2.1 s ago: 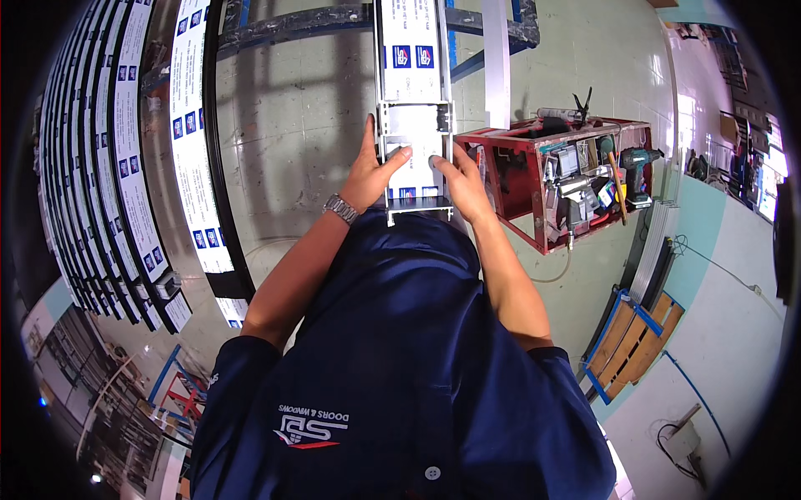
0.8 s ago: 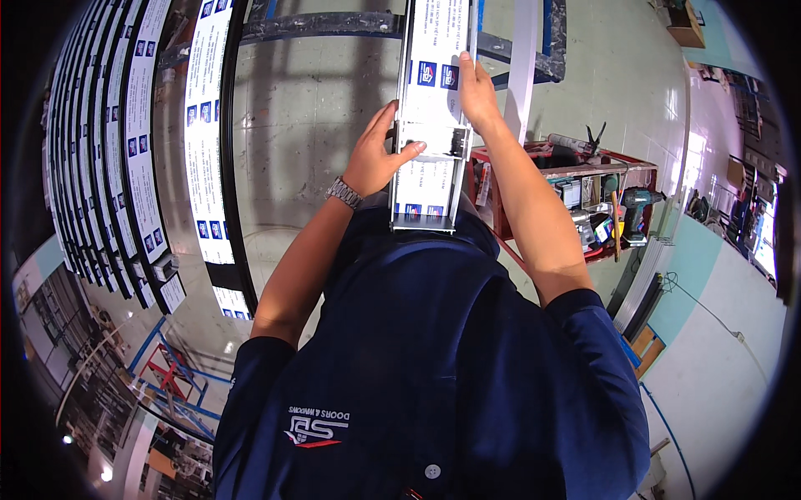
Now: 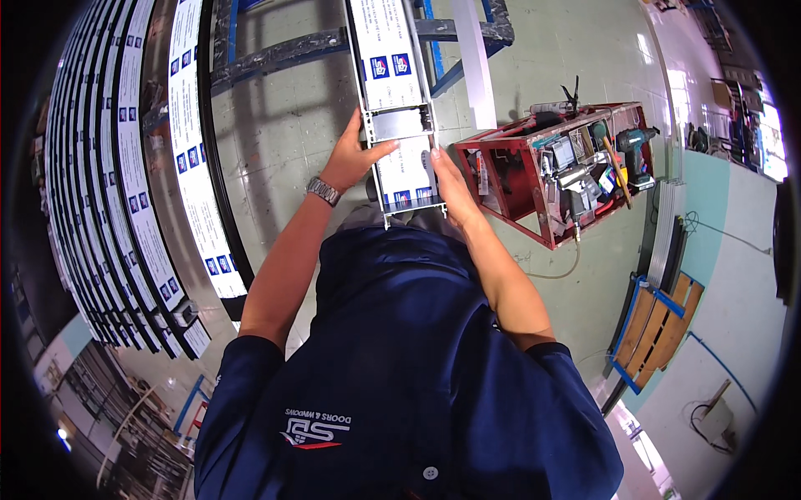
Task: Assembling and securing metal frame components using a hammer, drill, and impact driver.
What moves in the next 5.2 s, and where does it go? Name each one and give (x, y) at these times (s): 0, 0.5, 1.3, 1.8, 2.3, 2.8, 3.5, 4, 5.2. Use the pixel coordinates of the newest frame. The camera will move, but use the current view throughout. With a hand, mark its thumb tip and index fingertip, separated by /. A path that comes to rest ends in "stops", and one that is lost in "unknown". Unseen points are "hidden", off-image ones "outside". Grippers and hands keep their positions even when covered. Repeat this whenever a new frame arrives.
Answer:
long aluminium profile with white printed film: (384, 44) (382, 34) (382, 32) (383, 24) (379, 7) (387, 6) (385, 2) (370, 7) (391, 19)
green-tipped mallet with wooden handle: (613, 162) (613, 162) (613, 162) (613, 162) (613, 162) (613, 162) (613, 162) (617, 155) (384, 257)
left hand: (395, 144)/(371, 102) (391, 140)/(384, 85) (381, 136)/(391, 78) (380, 143)/(391, 83) (384, 141)/(387, 81) (384, 139)/(387, 83) (365, 146)/(378, 84) (357, 148)/(372, 86) (390, 133)/(383, 90)
right hand: (434, 150)/(427, 140) (433, 149)/(426, 138) (466, 166)/(439, 162) (467, 173)/(425, 167) (404, 201)/(400, 185) (390, 216)/(400, 193) (590, 189)/(601, 182) (616, 162)/(617, 162) (394, 225)/(382, 224)

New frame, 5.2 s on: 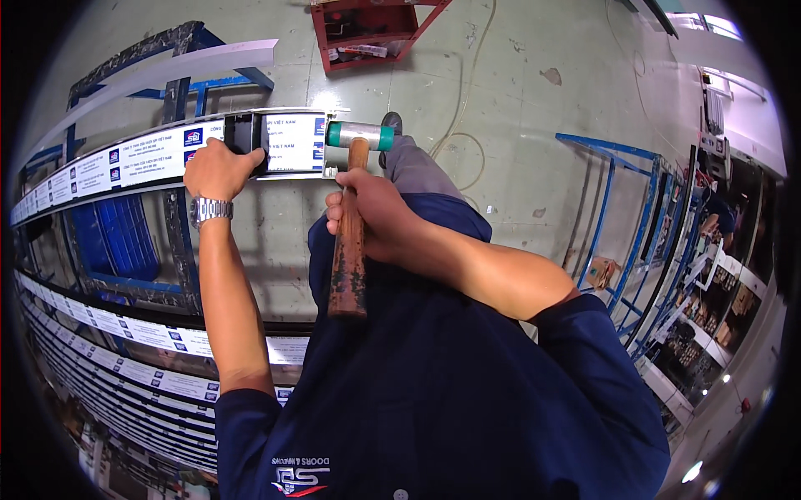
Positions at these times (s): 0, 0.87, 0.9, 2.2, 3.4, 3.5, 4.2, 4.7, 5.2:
long aluminium profile with white printed film: (148, 156) (147, 160) (149, 161) (146, 159) (139, 164) (140, 164) (142, 183) (142, 180) (145, 176)
green-tipped mallet with wooden handle: (354, 200) (358, 199) (365, 202) (349, 226) outside outside outside outside outside
left hand: (257, 155)/(218, 158) (261, 153)/(223, 155) (262, 153)/(222, 155) (256, 157)/(213, 155) (264, 163)/(211, 150) (267, 166)/(214, 152) (269, 199)/(214, 177) (271, 204)/(215, 180) (271, 199)/(213, 174)
right hand: (339, 173)/(337, 184) (364, 178)/(364, 185) (365, 179)/(364, 186) (340, 203)/(340, 213) (426, 11)/(426, 8) outside outside outside (362, 5)/outside

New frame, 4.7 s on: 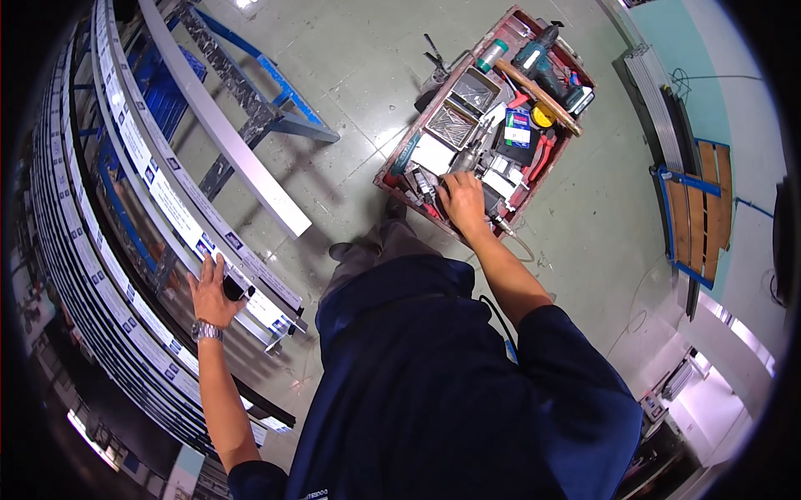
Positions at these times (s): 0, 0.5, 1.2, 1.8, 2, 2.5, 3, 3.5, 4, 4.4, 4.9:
long aluminium profile with white printed film: (169, 200) (173, 199) (175, 201) (176, 202) (177, 202) (180, 200) (198, 192) (186, 206) (182, 214) stops
short hollow aluminium profile offcut: (419, 194) (419, 194) (419, 194) (419, 194) (419, 194) (399, 192) (215, 349) (190, 351) (171, 378) (166, 367) (168, 359)
small metal bracket: (423, 184) (423, 184) (444, 167) (412, 169) (454, 133) hidden hidden hidden hidden hidden hidden
right hand: (440, 188)/(445, 179) (428, 194)/(439, 190) (441, 165)/(444, 161) (415, 169)/(422, 166) (468, 130)/(466, 133) (424, 185)/(441, 173) (316, 273)/(302, 238) (276, 285)/(260, 254) (272, 302)/(246, 280) (262, 284)/(233, 268) (260, 283)/(234, 268)

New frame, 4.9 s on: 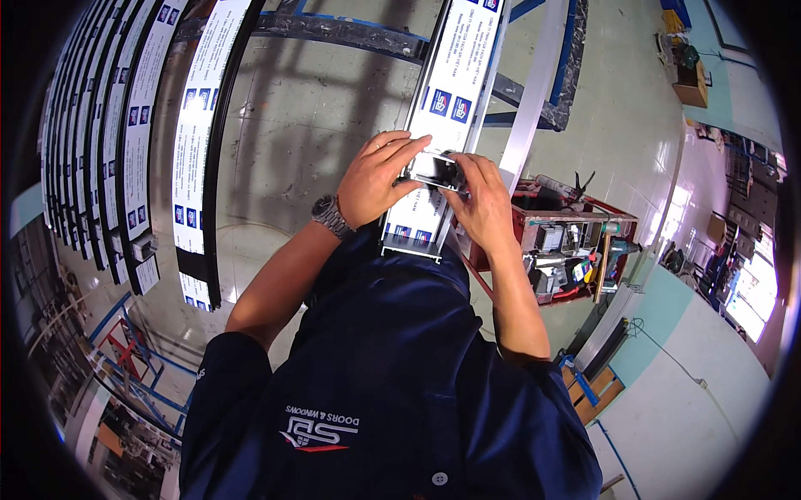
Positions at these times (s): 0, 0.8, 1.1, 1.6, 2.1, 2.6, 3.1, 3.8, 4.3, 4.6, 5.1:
long aluminium profile with white printed film: (463, 60) (463, 60) (463, 60) (462, 64) (465, 66) (465, 68) (462, 72) (460, 79) (453, 81) stops
short hollow aluminium profile offcut: (436, 170) (437, 171) (438, 169) (481, 165) (437, 168) (434, 169) (433, 167) stops
left hand: (416, 186)/(429, 139) (409, 179)/(421, 147) (408, 179)/(421, 131) (405, 175)/(401, 136) (404, 178)/(405, 139) (408, 181)/(404, 143) (409, 181)/(405, 141) (419, 163)/(410, 149) (413, 161)/(402, 150) (408, 162)/(395, 152) (406, 156)/(393, 149)
right hand: (449, 193)/(456, 157) (445, 191)/(458, 159) (449, 185)/(462, 153) (475, 183)/(497, 153) (449, 188)/(460, 155) (451, 190)/(458, 154) (446, 189)/(456, 153) (439, 192)/(455, 152) (445, 206)/(455, 181) stops

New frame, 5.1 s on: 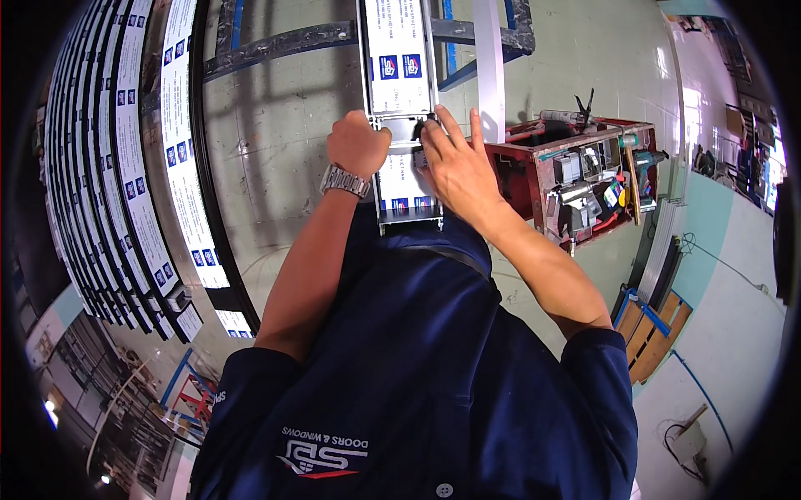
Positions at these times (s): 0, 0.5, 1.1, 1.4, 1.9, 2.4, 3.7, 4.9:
long aluminium profile with white printed film: (397, 44) (399, 40) (399, 41) (395, 39) (398, 37) (398, 37) outside (392, 24)
short hollow aluminium profile offcut: (400, 130) (406, 129) (404, 135) (401, 133) (407, 130) (407, 132) (344, 125) (423, 124)
small flat metal piece: hidden hidden hidden hidden hidden hidden (574, 153) (450, 119)
left hand: (381, 132)/(367, 131) (389, 131)/(367, 132) (388, 135)/(371, 134) (387, 133)/(372, 133) (384, 130)/(370, 129) (385, 133)/(369, 131) (343, 129)/(324, 118) (387, 128)/(381, 123)
right hand: (434, 162)/(429, 138) (421, 167)/(419, 133) (426, 158)/(422, 125) (432, 159)/(428, 129) (413, 177)/(432, 144) (416, 177)/(431, 137) (567, 156)/(578, 153) (461, 124)/(469, 110)

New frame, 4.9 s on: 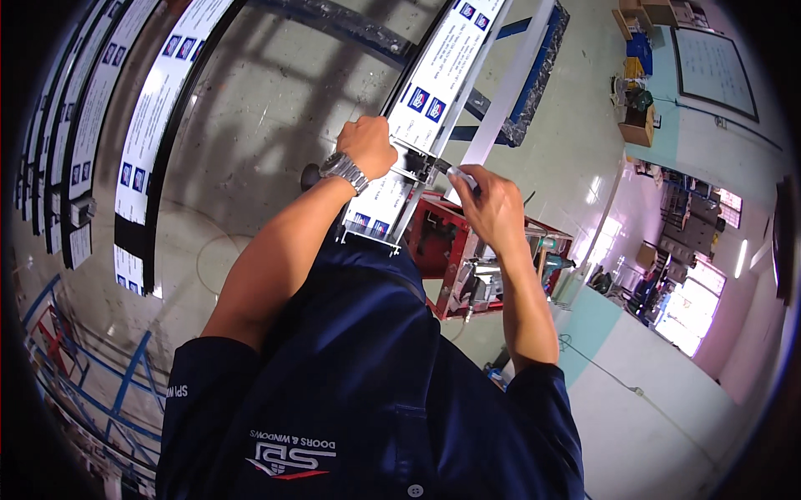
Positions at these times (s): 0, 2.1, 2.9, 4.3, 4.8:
long aluminium profile with white printed film: (444, 69) (429, 60) (427, 47) (447, 72) (444, 74)
short hollow aluminium profile offcut: (413, 161) (364, 143) (350, 135) (419, 168) (419, 167)
small flat metal piece: (449, 170) (460, 260) hidden (452, 175) (447, 172)
left hand: (382, 147)/(377, 141) (357, 137)/(345, 132) (346, 135)/(333, 127) (397, 157)/(392, 145) (397, 154)/(390, 148)
right hand: (458, 179)/(465, 170) (464, 264)/(467, 267) (505, 253)/(507, 253) (439, 187)/(457, 196) (435, 185)/(457, 199)

